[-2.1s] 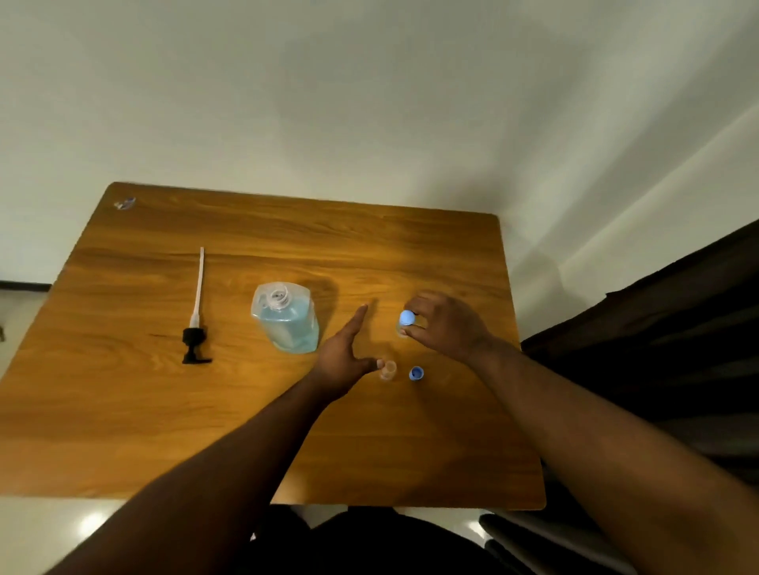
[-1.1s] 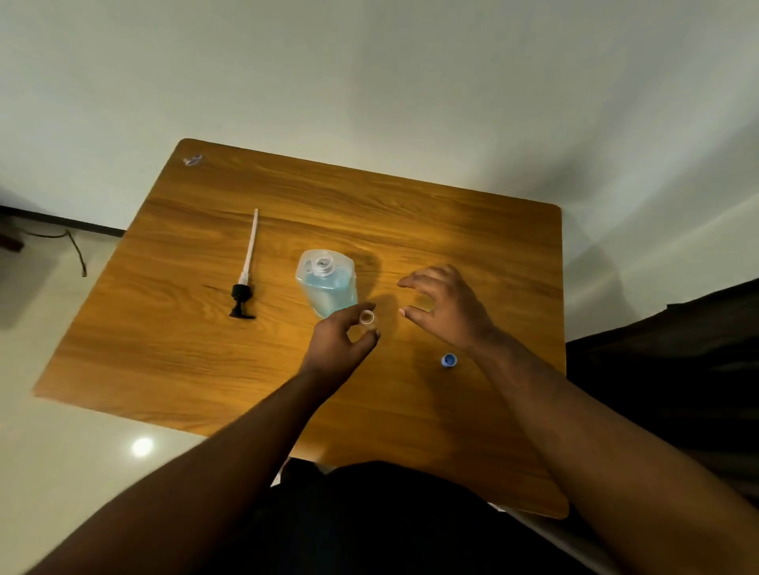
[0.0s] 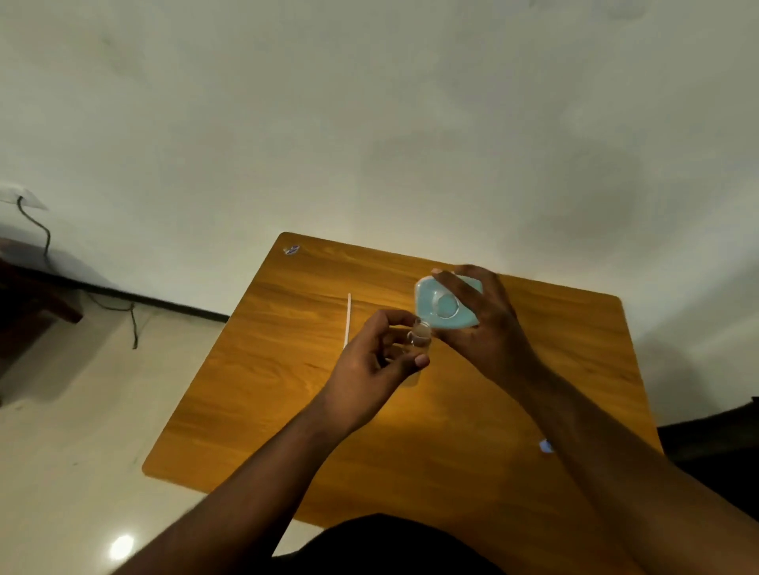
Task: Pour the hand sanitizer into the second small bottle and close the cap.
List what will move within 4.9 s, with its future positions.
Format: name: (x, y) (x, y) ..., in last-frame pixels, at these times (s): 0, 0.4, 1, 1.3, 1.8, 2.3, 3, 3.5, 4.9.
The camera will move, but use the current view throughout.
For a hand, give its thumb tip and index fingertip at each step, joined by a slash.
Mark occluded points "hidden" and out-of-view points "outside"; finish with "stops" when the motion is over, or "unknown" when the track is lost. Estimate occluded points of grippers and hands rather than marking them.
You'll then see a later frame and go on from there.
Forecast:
large clear hand sanitizer bottle: (448, 301) (470, 247) (477, 223) (481, 219) (484, 218) (483, 216) (478, 212) (478, 210) (478, 206)
small clear bottle: (417, 347) (434, 308) (443, 301) (443, 303) (444, 310) (443, 307) stops
left hand: (422, 356)/(414, 321) (442, 317)/(441, 270) (449, 312)/(430, 244) (448, 314)/(435, 241) (452, 316)/(446, 246) (452, 314)/(445, 245) (448, 311)/(439, 243) stops
right hand: (434, 330)/(441, 268) (457, 283)/(454, 224) (468, 264)/(452, 211) (472, 263)/(453, 209) (478, 263)/(453, 214) (476, 264)/(452, 212) (473, 260)/(448, 209) stops

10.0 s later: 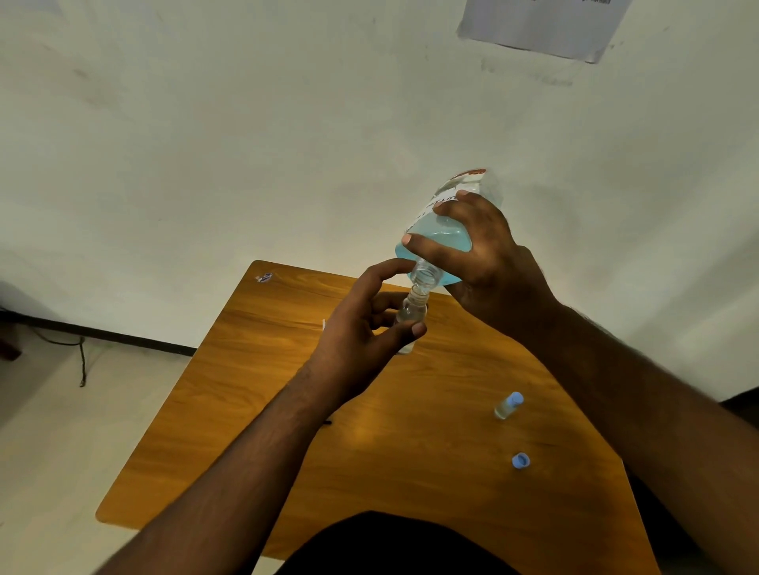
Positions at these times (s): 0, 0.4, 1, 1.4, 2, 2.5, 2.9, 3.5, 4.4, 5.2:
large clear hand sanitizer bottle: (445, 230) (447, 234) (449, 236) (451, 236) (450, 264) (434, 368) (440, 391) (443, 381) stops
small clear bottle: (412, 318) (414, 321) (415, 325) (416, 326) (422, 317) (419, 338) (433, 356) (498, 386) (590, 411) (594, 392)
small blue bottle cap: (521, 461) (521, 461) (521, 461) (521, 461) (521, 461) (529, 459) (534, 457) (541, 455) (731, 394) (680, 384)
left hand: (422, 326)/(411, 263) (424, 331)/(414, 266) (427, 333)/(413, 269) (428, 335)/(416, 269) (434, 332)/(420, 261) (428, 356)/(421, 314) (441, 371)/(432, 342) (506, 403)/(501, 378) (597, 428)/(589, 394) (605, 405)/(604, 371)
right hand: (445, 273)/(418, 231) (445, 279)/(419, 233) (448, 280)/(422, 236) (448, 281)/(424, 235) (431, 297)/(436, 233) (420, 374)/(436, 325) (429, 401)/(441, 354) (526, 456)/(521, 428) (622, 394)/(625, 362) (614, 384)/(599, 369)

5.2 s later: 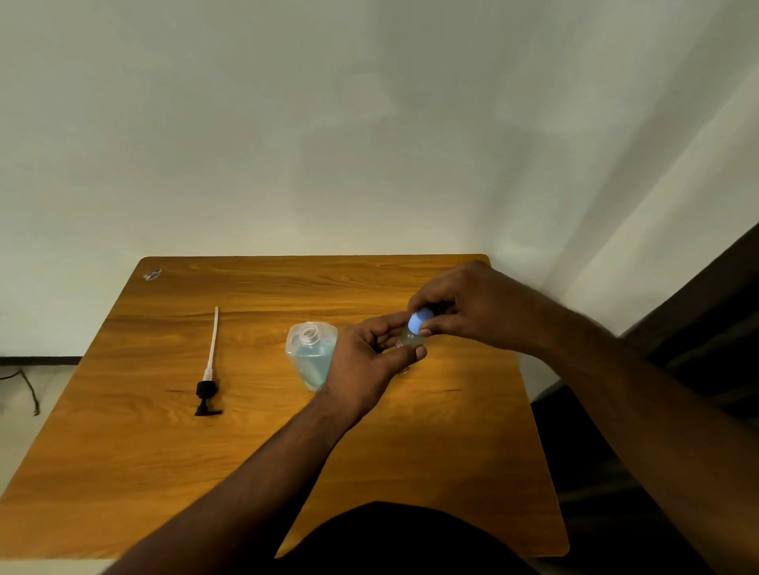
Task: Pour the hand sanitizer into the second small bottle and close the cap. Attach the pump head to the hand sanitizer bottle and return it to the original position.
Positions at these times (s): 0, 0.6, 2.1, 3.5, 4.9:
black pump head with white tube: (208, 385) (208, 385) (208, 385) (204, 384) (270, 221)
small clear bottle: (409, 339) (417, 337) (422, 366) (411, 372) (411, 372)
small blue bottle cap: (420, 321) (426, 319) (425, 359) (417, 365) (417, 365)
left hand: (424, 350)/(423, 314) (423, 346)/(424, 316) (392, 387)/(379, 353) (158, 473)/(146, 431) (310, 355)/(304, 317)
right hand: (418, 327)/(405, 314) (407, 301)/(448, 304) (421, 363)/(425, 361) (199, 401)/(177, 398) (222, 226)/(226, 196)

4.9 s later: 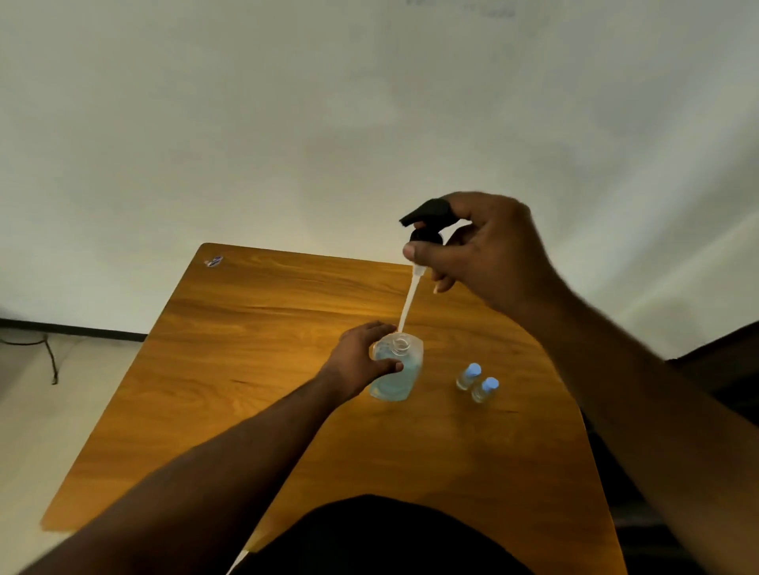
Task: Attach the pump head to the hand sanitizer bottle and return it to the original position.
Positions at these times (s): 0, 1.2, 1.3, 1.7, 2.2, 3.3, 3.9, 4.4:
black pump head with white tube: (425, 241) (407, 335) (408, 334) (405, 333) (400, 336) stops
left hand: (401, 366)/(393, 327) (402, 365)/(392, 338) (403, 366)/(392, 340) (404, 365)/(391, 334) (404, 364)/(393, 330) (403, 367)/(394, 330) (403, 365)/(387, 331) (369, 389)/(349, 329)
right hand: (408, 246)/(410, 217) (400, 356)/(390, 331) (398, 352)/(390, 331) (400, 354)/(395, 337) (417, 335)/(377, 321) (381, 345)/(402, 330) (396, 352)/(394, 331) (385, 382)/(382, 331)

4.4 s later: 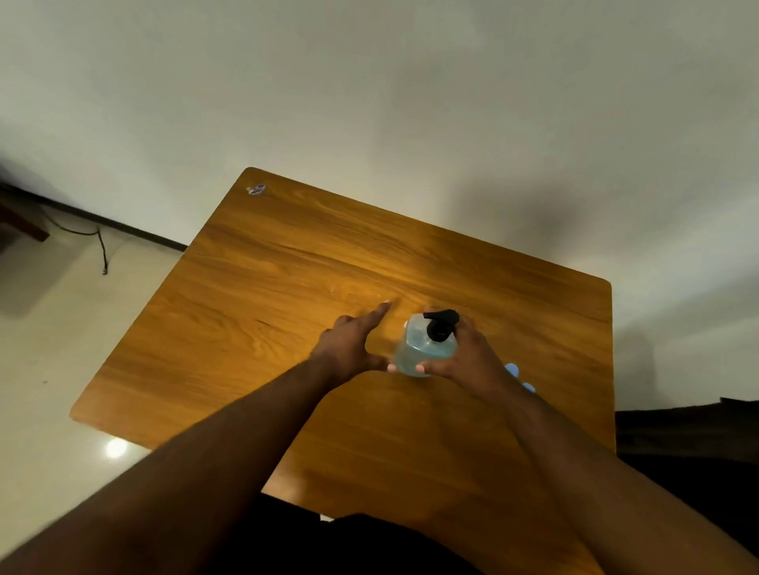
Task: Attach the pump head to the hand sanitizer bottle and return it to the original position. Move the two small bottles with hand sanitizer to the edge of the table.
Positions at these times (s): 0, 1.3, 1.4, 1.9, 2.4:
large clear hand sanitizer bottle: (423, 347) (277, 168) stops
black pump head with white tube: (440, 326) (258, 115) (260, 115) (260, 115) hidden
left hand: (394, 368)/(385, 298) (253, 242)/(254, 206) (253, 241)/(254, 207) (388, 337)/(398, 312) (494, 386)/(503, 358)
right hand: (414, 367)/(422, 312) (264, 169)/(281, 119) (280, 184)/(298, 138) (473, 302)/(474, 285) (517, 417)/(520, 378)

